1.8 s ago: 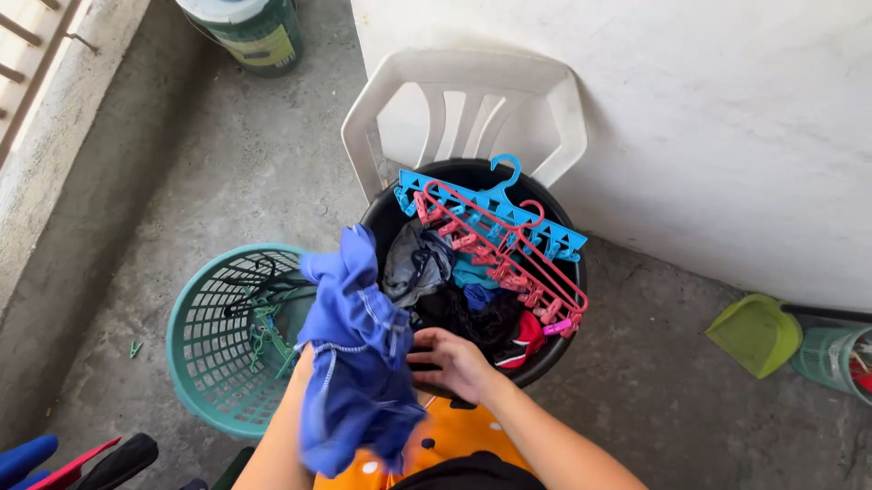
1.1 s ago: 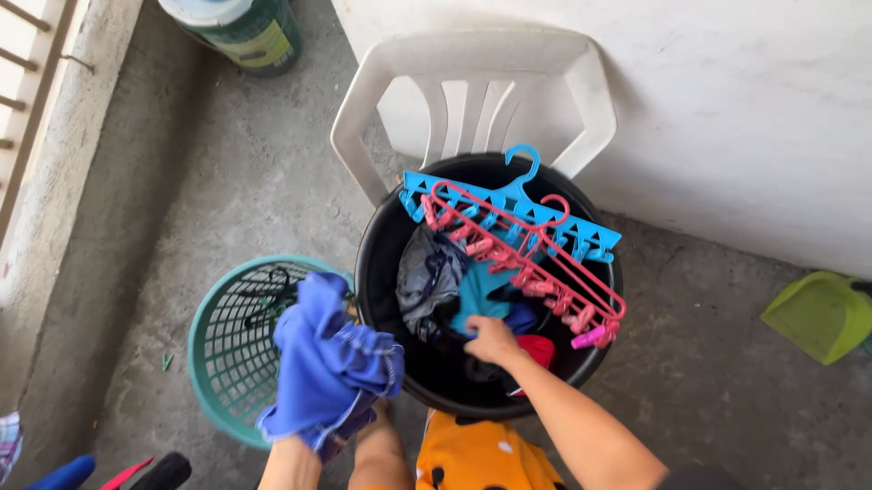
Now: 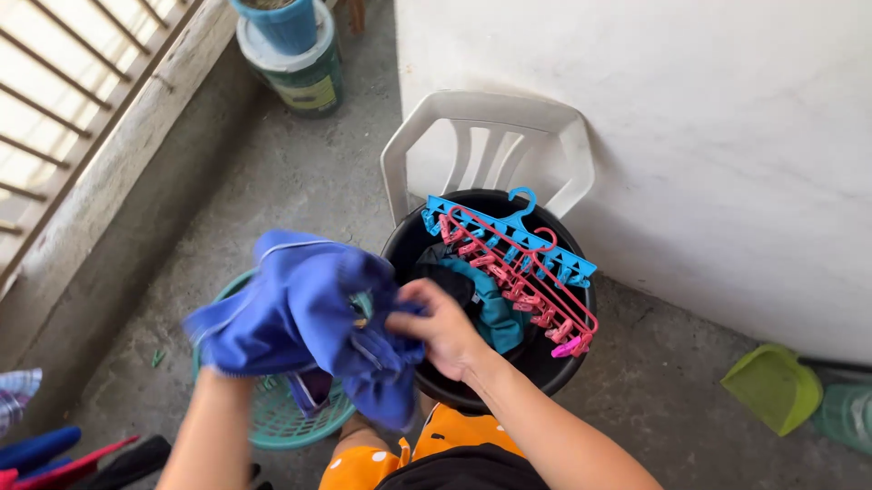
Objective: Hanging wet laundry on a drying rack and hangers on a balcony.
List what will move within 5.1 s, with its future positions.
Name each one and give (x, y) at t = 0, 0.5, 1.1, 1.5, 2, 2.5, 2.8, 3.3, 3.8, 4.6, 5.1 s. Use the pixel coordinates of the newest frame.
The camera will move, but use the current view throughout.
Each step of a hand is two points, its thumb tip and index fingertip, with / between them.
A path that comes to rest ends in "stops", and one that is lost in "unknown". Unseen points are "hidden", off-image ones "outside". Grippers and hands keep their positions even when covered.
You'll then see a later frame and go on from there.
blue shorts with white stitching: (316, 316) (235, 343) (129, 430) (114, 401) outside (55, 376) outside outside outside stops
black plastic hanger: (281, 304) (281, 304) (299, 303) (280, 303) (71, 281) outside outside outside outside hidden hidden
black underwear with red waistband: (450, 289) (450, 289) (450, 289) (450, 289) (450, 289) (450, 289) (450, 289) (450, 289) (450, 289) (450, 289) (390, 346)
left hand: (304, 309)/(300, 283) (187, 367)/(204, 358) (108, 441)/(130, 425) (68, 424)/(90, 407) outside outside outside outside outside (360, 379)/(351, 381) (369, 330)/(389, 339)
right hand: (389, 328)/(389, 307) (219, 326)/(215, 287) (329, 314)/(327, 297) (295, 311)/(296, 309) (89, 331)/(92, 333) outside outside outside outside (453, 339)/(482, 338) (426, 398)/(412, 402)

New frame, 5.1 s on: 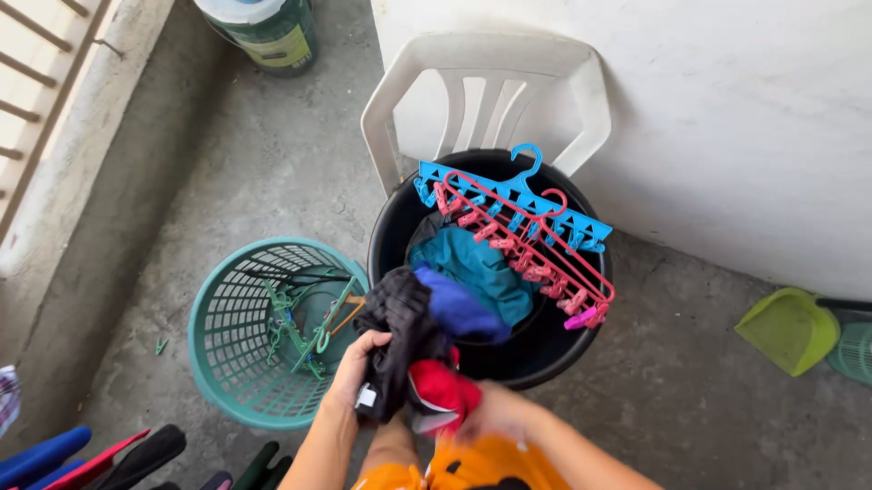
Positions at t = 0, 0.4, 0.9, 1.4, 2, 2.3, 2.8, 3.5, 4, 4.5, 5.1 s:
black underwear with red waistband: (409, 347) (438, 325) (393, 353) (342, 417) (323, 461) (301, 480) outside outside (145, 476) (239, 480) outside
turquoise underwear: (474, 269) (474, 269) (474, 269) (470, 261) (401, 322) (397, 356) (167, 480) outside (183, 475) (203, 470) outside
royal blue underwear: (461, 308) (461, 308) (461, 308) (461, 308) (461, 308) (461, 308) (408, 355) (443, 279) stops
left hand: (383, 331)/(406, 338) (421, 336)/(410, 330) (362, 387)/(345, 344) (327, 418)/(323, 397) (381, 396)/(390, 397) (396, 393)/(404, 396) outside outside outside outside/(121, 469) outside
right hand: (454, 400)/(438, 405) (455, 347)/(434, 333) (436, 370)/(430, 367) (431, 264)/(425, 240) (425, 388)/(418, 375) (451, 379)/(448, 359) (393, 337)/(398, 303) (239, 416)/(220, 406) (296, 427)/(277, 394) (318, 452)/(292, 452) (532, 291)/(535, 261)

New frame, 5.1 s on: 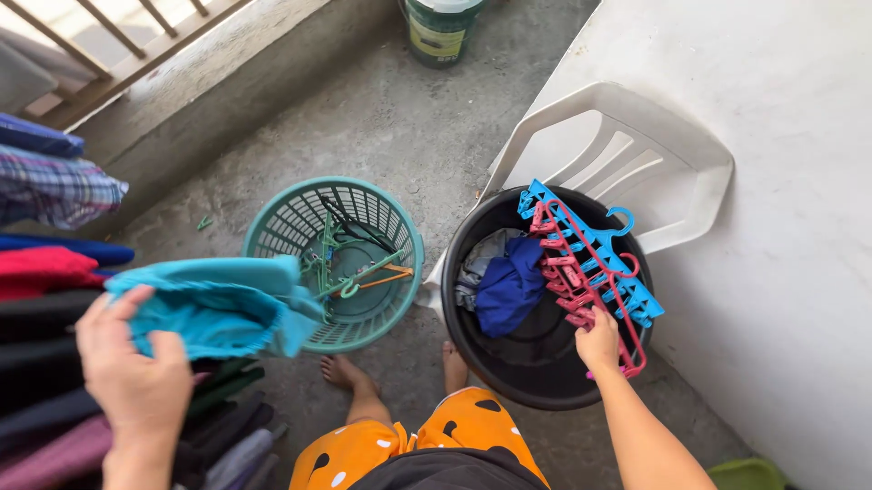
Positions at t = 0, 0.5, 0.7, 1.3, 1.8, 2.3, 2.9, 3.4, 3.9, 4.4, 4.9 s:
black underwear with red waistband: (292, 412) outside outside outside outside outside outside outside outside outside outside
turquoise underwear: (218, 308) (282, 475) outside outside outside outside outside outside outside stops
left hand: (159, 329)/(149, 296) outside outside outside outside outside outside outside outside outside outside
right hand: (579, 326)/(593, 303) (323, 467)/(278, 425) outside outside outside outside outside outside outside outside outside

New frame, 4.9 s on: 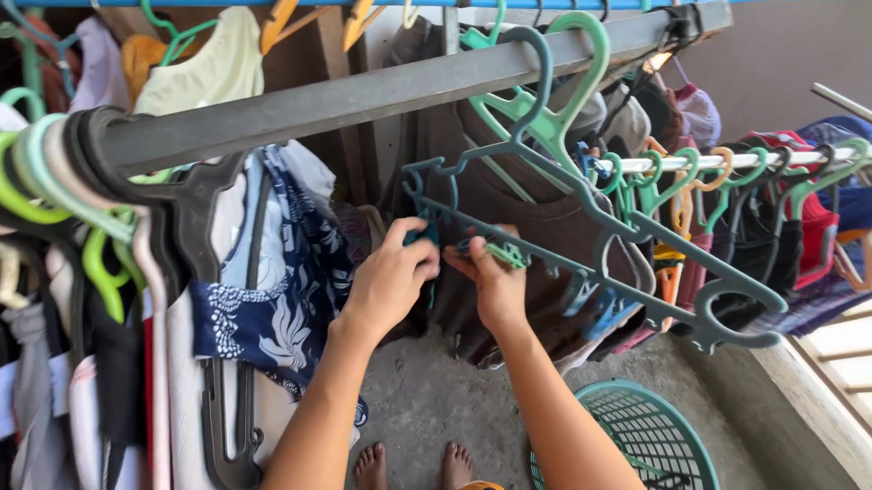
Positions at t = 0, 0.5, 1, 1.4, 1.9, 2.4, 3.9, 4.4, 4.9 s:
black underwear with red waistband: (411, 313) (455, 329) (446, 304) (442, 297) (438, 289) (434, 281) stops
royal blue underwear: hidden hidden outside outside outside outside (529, 365) (509, 362) (505, 361)
gray-blue clip hanger: (545, 218) (555, 219) (490, 212) hidden hidden hidden (531, 205) (512, 202) (512, 202)
left hand: (431, 269)/(427, 266) (466, 242)/(461, 238) (473, 333)/(446, 304) outside outside outside (542, 323)/(541, 310) (496, 291)/(504, 271) (499, 439)/(502, 402)
right hand: (478, 238)/(482, 236) (488, 241)/(489, 248) (518, 430)/(546, 412) outside outside outside (594, 300)/(594, 304) (562, 364)/(572, 336) outside

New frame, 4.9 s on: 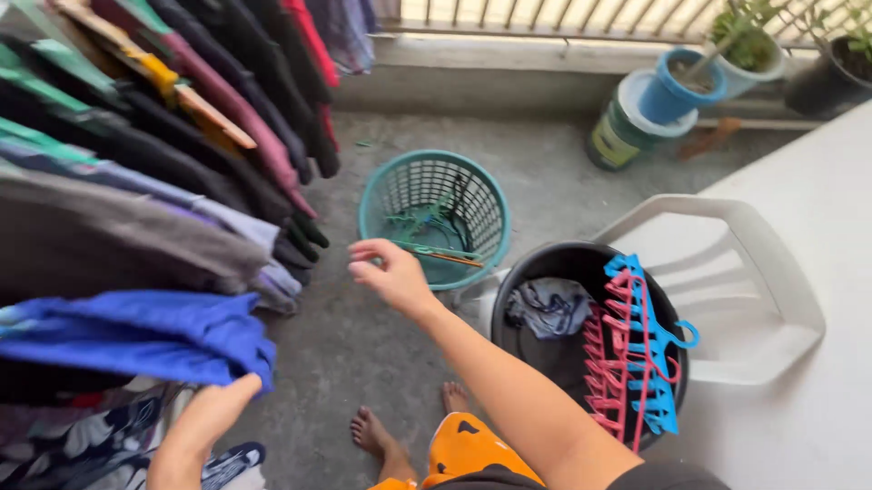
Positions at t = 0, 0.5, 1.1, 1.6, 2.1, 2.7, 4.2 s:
royal blue underwear: (157, 338) outside stops
gray underwear with navy trim: (548, 308) (543, 322) (527, 304) (385, 278) (242, 250) (220, 425) (89, 425)
left hand: (254, 370)/(236, 343) (233, 378)/(244, 365) (423, 389)/(423, 381) (346, 333)/(326, 325) (57, 411)/(73, 389) (164, 423)/(176, 416) outside
right hand: (369, 269)/(364, 254) (499, 341)/(509, 327) (541, 288)/(536, 289) (449, 179)/(435, 193) (383, 137)/(369, 147) (56, 427)/(76, 439) (134, 359)/(123, 338)

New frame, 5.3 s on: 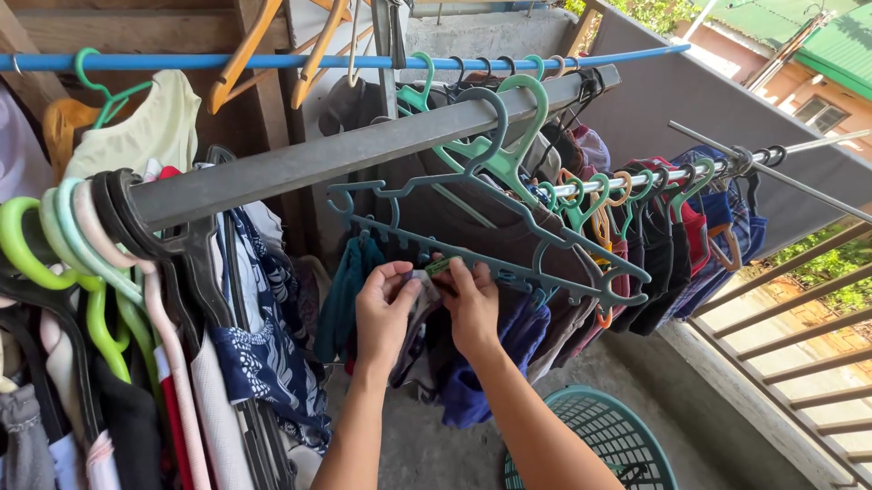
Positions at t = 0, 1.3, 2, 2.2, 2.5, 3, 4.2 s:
gray underwear with navy trim: (420, 320) (407, 311) (459, 405) (488, 398) (476, 368) (465, 362) (425, 281)
gray-blue clip hanger: (477, 231) (462, 229) (469, 243) (475, 242) (483, 235) (478, 237) (442, 228)
left hand: (415, 279)/(411, 268) (422, 350)/(427, 329) (482, 392)/(478, 365) (484, 379)/(486, 331) (493, 310)/(488, 303) (483, 323)/(478, 309) (419, 300)/(417, 285)
right hand: (454, 262)/(452, 256) (503, 294)/(503, 275) (506, 297)/(501, 286) (520, 295)/(505, 292) (527, 292)/(508, 288) (530, 287)/(512, 286) (508, 289)/(513, 282)

